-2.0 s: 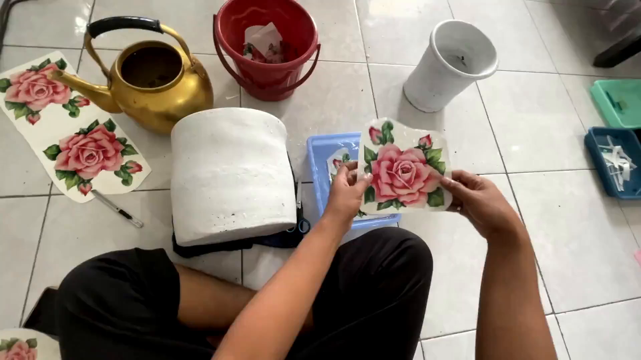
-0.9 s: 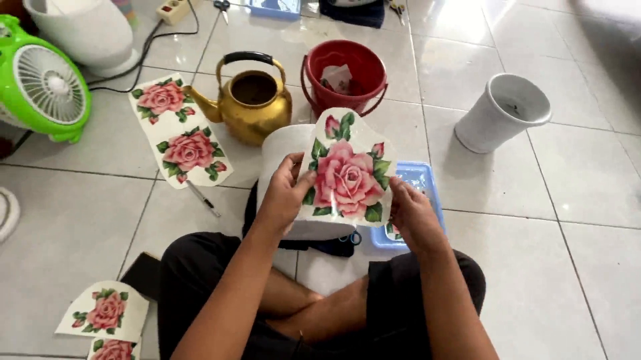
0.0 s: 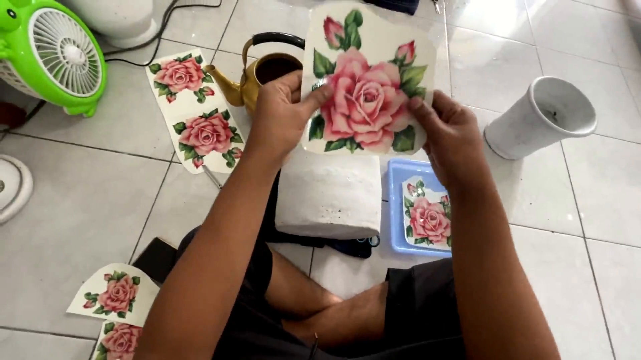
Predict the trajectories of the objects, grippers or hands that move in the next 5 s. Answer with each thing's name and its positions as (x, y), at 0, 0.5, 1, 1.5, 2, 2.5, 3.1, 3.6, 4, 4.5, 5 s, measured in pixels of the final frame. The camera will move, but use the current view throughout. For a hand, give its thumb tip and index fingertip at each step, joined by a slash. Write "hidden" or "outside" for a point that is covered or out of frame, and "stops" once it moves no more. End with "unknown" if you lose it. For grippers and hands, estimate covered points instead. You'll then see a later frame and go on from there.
pink rose decal sheet: (366, 85) (345, 162) (356, 180) (389, 202) (334, 144) (297, 104) (342, 149) (352, 136) (349, 129) (340, 135) (340, 129)
left hand: (339, 87)/(332, 81) (328, 154)/(324, 147) (324, 174)/(321, 169) (336, 188)/(335, 180) (275, 136)/(283, 138) (242, 106)/(259, 110) (307, 127)/(312, 130) (339, 130)/(328, 124) (338, 131)/(326, 119) (332, 127)/(323, 121) (331, 124)/(323, 115)
right hand: (410, 95)/(401, 94) (392, 159)/(374, 165) (402, 178)/(385, 180) (450, 207)/(429, 219) (383, 113)/(381, 139) (342, 86)/(336, 114) (387, 169)/(374, 169) (394, 163)/(379, 154) (392, 162)/(381, 141) (387, 165)/(380, 162) (413, 146)/(399, 148)

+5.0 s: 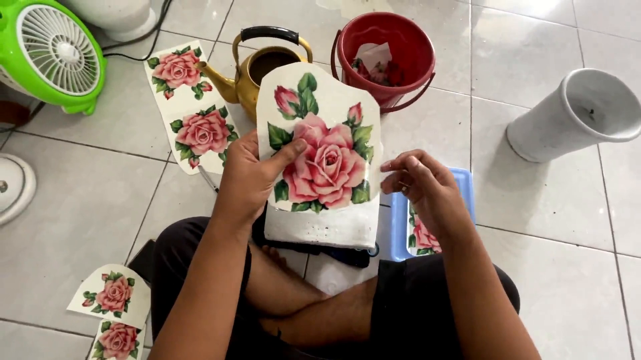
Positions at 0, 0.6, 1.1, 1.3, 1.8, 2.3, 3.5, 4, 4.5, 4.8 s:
pink rose decal sheet: (320, 145) (351, 151) (348, 145) (347, 142) (350, 141) (344, 138) (340, 132) (339, 129) stops
left hand: (310, 140)/(303, 129) (344, 150)/(339, 133) (340, 154)/(333, 141) (341, 146)/(331, 133) (343, 148)/(335, 134) (333, 135)/(323, 123) (334, 130)/(323, 120) (332, 133)/(321, 118) (332, 135)/(323, 116) (337, 134)/(327, 114)
right hand: (409, 160)/(394, 161) (416, 158)/(374, 169) (389, 174)/(375, 178) (382, 187)/(374, 172) (383, 186)/(375, 169) (384, 191)/(377, 171) (382, 195)/(375, 164) (387, 187)/(378, 166) (388, 182)/(379, 163) (388, 179)/(385, 164)

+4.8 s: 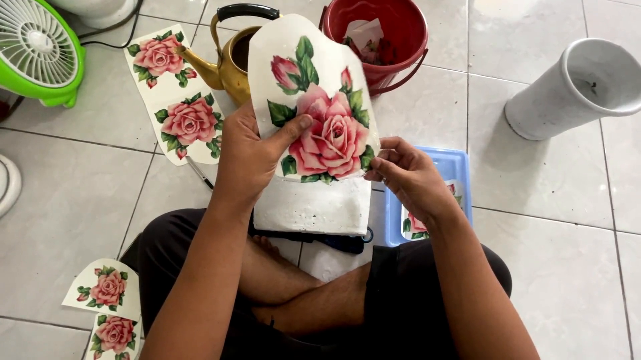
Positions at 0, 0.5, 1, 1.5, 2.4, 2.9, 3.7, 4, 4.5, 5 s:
pink rose decal sheet: (317, 110) (318, 106) (319, 108) (322, 109) (302, 100) (329, 113) (329, 132) (325, 140) (308, 155) (308, 159)
left hand: (315, 117)/(303, 95) (315, 117)/(301, 95) (316, 118)/(304, 99) (321, 119)/(307, 102) (301, 107)/(288, 86) (318, 128)/(310, 100) (312, 120)/(300, 109) (308, 122)/(298, 113) (288, 137)/(273, 121) (284, 135)/(273, 117)
right hand: (375, 164)/(373, 148) (380, 156)/(382, 144) (381, 155)/(381, 143) (380, 157)/(381, 144) (388, 156)/(381, 135) (391, 147)/(360, 146) (386, 151)/(383, 164) (381, 153)/(379, 171) (359, 167)/(354, 181) (363, 165)/(342, 162)

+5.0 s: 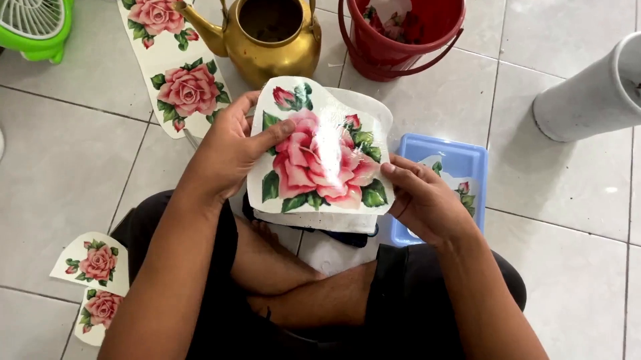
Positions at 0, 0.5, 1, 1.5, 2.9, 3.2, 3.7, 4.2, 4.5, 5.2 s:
pink rose decal sheet: (322, 150) (346, 157) (350, 155) (354, 155) (369, 141) (368, 141) (368, 140) (370, 141) (369, 141) (368, 149)
left hand: (297, 121)/(284, 97) (311, 122)/(281, 81) (420, 239)/(418, 197) (404, 194)/(407, 204) (399, 199)/(394, 201) (383, 185)/(390, 209) (385, 183)/(395, 200) (407, 189)/(405, 200) (398, 186)/(398, 204) (386, 221)/(357, 215)
right hand: (385, 163)/(359, 156) (392, 166)/(368, 159) (399, 164)/(379, 169) (397, 170)/(380, 162) (400, 165)/(379, 149) (404, 160)/(383, 152) (395, 164)/(381, 168) (400, 159)/(379, 153) (401, 159)/(380, 154) (414, 154)/(381, 150)

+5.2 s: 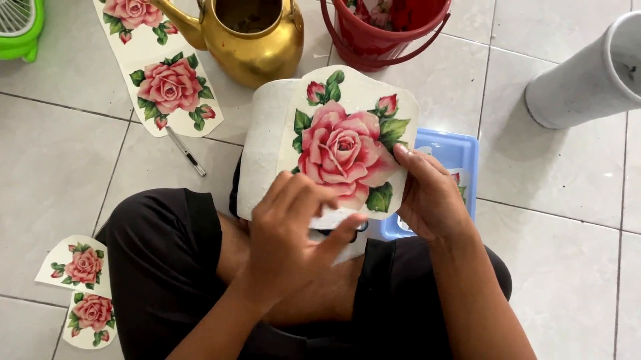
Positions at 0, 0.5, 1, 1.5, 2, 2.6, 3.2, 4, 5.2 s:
pink rose decal sheet: (349, 143) (337, 180) (248, 217) (244, 214) (282, 215) (283, 181) (253, 146) (160, 190) (144, 217)
left hand: (363, 220)/(335, 213) (209, 188)/(313, 196) (199, 206)/(207, 209) (178, 220)/(206, 188) (223, 218)/(240, 221) (244, 158)/(259, 154) (237, 140)/(258, 113) (120, 193)/(145, 164) (117, 226)/(137, 186)
right hand: (395, 147)/(363, 144) (403, 162)/(366, 180) (329, 281)/(310, 212) (325, 290)/(317, 211) (364, 218)/(338, 203) (402, 166)/(374, 160) (395, 155)/(393, 172) (297, 131)/(281, 137) (384, 117)/(374, 151)

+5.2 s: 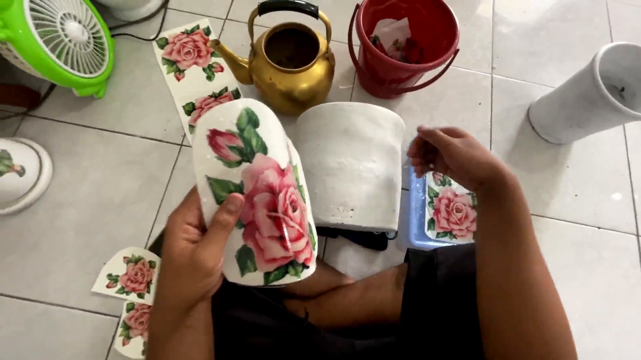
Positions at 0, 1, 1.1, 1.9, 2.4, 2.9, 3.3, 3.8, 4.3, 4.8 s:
pink rose decal sheet: (256, 196) (352, 154) (352, 154) (350, 164) stops
left hand: (241, 200)/(250, 173) (336, 146)/(333, 146) (339, 146)/(336, 143) (335, 158)/(323, 137) (333, 156)/(320, 136) (332, 158)/(306, 128) (331, 160)/(307, 128) (310, 166)/(285, 131) (310, 169)/(290, 133) (308, 168)/(292, 136)
right hand: (418, 128)/(410, 156) (387, 151)/(377, 142) (386, 153)/(377, 142) (388, 163)/(378, 158) (386, 161)/(378, 154) (388, 160)/(381, 148) (384, 158)/(378, 148) (386, 157)/(378, 156) stops

